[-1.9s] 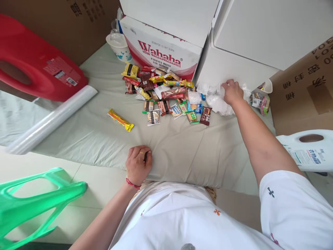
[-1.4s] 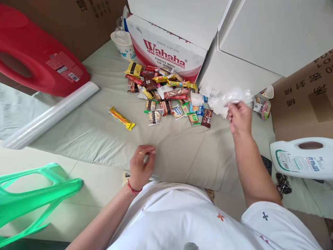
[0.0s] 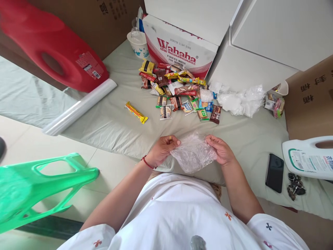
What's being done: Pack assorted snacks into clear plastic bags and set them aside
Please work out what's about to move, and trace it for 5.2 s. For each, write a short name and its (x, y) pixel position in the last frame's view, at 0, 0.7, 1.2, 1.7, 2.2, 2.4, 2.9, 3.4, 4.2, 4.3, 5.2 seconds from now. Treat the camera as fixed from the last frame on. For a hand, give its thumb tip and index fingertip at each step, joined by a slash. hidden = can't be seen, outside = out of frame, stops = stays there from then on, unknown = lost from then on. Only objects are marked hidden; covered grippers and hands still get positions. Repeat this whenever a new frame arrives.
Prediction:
clear plastic wrap sheet: (193, 152) (188, 139) (189, 135) (193, 133) (188, 139) (187, 137) (193, 133) (194, 142) (180, 145) (181, 146) (189, 148)
left hand: (181, 141)/(176, 143) (193, 143)/(192, 149) (192, 144)/(190, 144) (177, 136)/(175, 139) (184, 144)/(181, 140) (187, 148)/(182, 146) (164, 132)/(155, 129) (192, 143)/(189, 140) (151, 144)/(150, 145) (151, 147)/(146, 143) (166, 129)/(167, 138)
right hand: (207, 139)/(208, 143) (194, 148)/(193, 143) (192, 144)/(192, 144) (222, 138)/(223, 139) (191, 145)/(188, 143) (195, 142)/(193, 142) (220, 146)/(220, 146) (186, 165)/(180, 162) (208, 132)/(208, 136) (206, 134)/(206, 138) (212, 146)/(212, 146)

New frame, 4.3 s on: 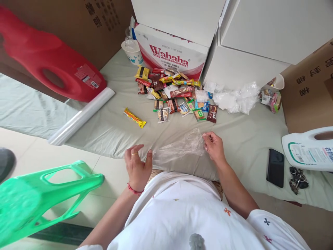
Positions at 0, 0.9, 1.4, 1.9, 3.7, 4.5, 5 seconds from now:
clear plastic wrap sheet: (180, 147) (188, 149) (188, 147) (182, 148) (184, 147) (179, 147) (179, 148)
left hand: (150, 150)/(145, 146) (164, 131)/(165, 140) (173, 146)/(164, 132) (152, 132)/(152, 138) (159, 131)/(155, 130) (166, 141)/(156, 128) (164, 140)/(155, 126)
right hand: (203, 134)/(204, 138) (210, 145)/(210, 145) (196, 129)/(196, 131) (195, 127)/(199, 129) (195, 124)/(198, 127) (169, 123)/(171, 125) (169, 130)/(172, 131)

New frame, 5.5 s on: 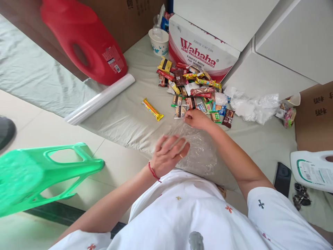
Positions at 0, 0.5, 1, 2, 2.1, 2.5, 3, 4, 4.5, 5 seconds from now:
clear plastic wrap sheet: (194, 147) (192, 146) (190, 145) (190, 145) (190, 145) (190, 145) (190, 145) (189, 143) (187, 138) (189, 139)
bunch of red and yellow snack bars: (204, 90) (204, 90) (202, 90) (204, 81) (205, 80) (205, 80) (180, 138) (189, 147) (189, 147) (194, 144)
left hand: (178, 149)/(187, 146) (180, 138)/(178, 126) (174, 135)/(175, 122) (172, 134)/(174, 123) unknown
right hand: (185, 120)/(185, 122) (191, 123)/(187, 118) (205, 98)/(201, 90) (206, 86)/(207, 80) (207, 86)/(208, 81) (208, 90)/(209, 84) (189, 144)/(187, 139) (205, 170)/(204, 171) (210, 141)/(208, 144) (207, 138)/(208, 144)

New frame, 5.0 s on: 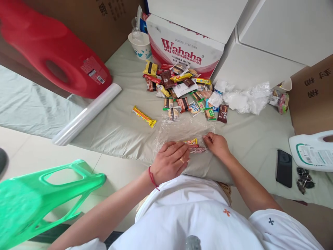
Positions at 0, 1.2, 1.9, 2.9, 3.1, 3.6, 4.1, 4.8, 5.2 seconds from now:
clear plastic wrap sheet: (186, 140) (188, 141) (186, 145) (192, 146) stops
left hand: (184, 156)/(189, 150) (180, 149)/(181, 148) unknown
right hand: (204, 137)/(207, 142) (190, 155)/(186, 155) (189, 156)/(179, 156) (182, 150)/(178, 140) (188, 147)/(185, 138) (206, 142)/(207, 144) (203, 135)/(207, 139) (190, 153)/(184, 143) (219, 147)/(214, 140)

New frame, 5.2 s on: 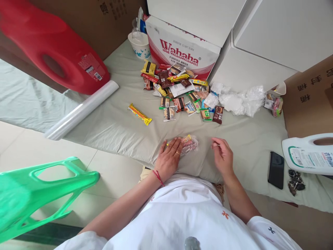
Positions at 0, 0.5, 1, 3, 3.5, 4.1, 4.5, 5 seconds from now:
clear plastic wrap sheet: (186, 144) (185, 147) (184, 140) (291, 106) stops
bunch of red and yellow snack bars: (185, 144) (185, 147) (183, 140) (290, 107) stops
clear plastic wrap sheet: hidden hidden hidden hidden hidden (262, 84) (197, 133) (197, 138)
left hand: (178, 154)/(185, 142) (181, 153)/(184, 139) (182, 142)/(186, 139) (159, 144)/(160, 141) (159, 144)/(161, 141) (159, 144)/(161, 142) (183, 133)/(188, 139) (193, 143)/(190, 143)
right hand: (212, 146)/(207, 140) (184, 156)/(181, 140) (184, 146)/(181, 134) unknown

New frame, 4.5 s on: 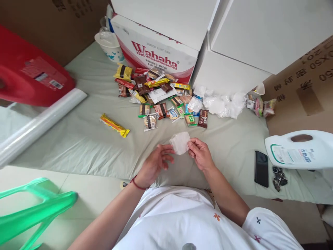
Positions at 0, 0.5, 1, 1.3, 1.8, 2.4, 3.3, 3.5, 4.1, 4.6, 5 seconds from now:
clear plastic wrap sheet: (180, 143) (180, 149) (173, 144) (172, 144) (182, 146) (184, 148) (188, 157) (185, 153) (183, 161) (184, 159) (179, 154)
left hand: (162, 146)/(171, 149) (176, 155)/(173, 155) (160, 143)/(156, 146) (167, 146)/(164, 148) (174, 153)/(170, 155) (176, 154)/(170, 144) (175, 153)/(178, 154) (172, 153)/(173, 151) (177, 147)/(178, 148) (184, 157)/(181, 162) (178, 150)/(175, 159)
right hand: (188, 142)/(188, 147) (182, 150)/(184, 150) (189, 155)/(188, 154) (182, 159)/(179, 156) (191, 151)/(188, 150) (196, 152)/(194, 150) (196, 141)/(193, 144) (193, 141)/(193, 145) (194, 145)/(193, 148) (193, 151)/(190, 145) (195, 151)/(194, 149)

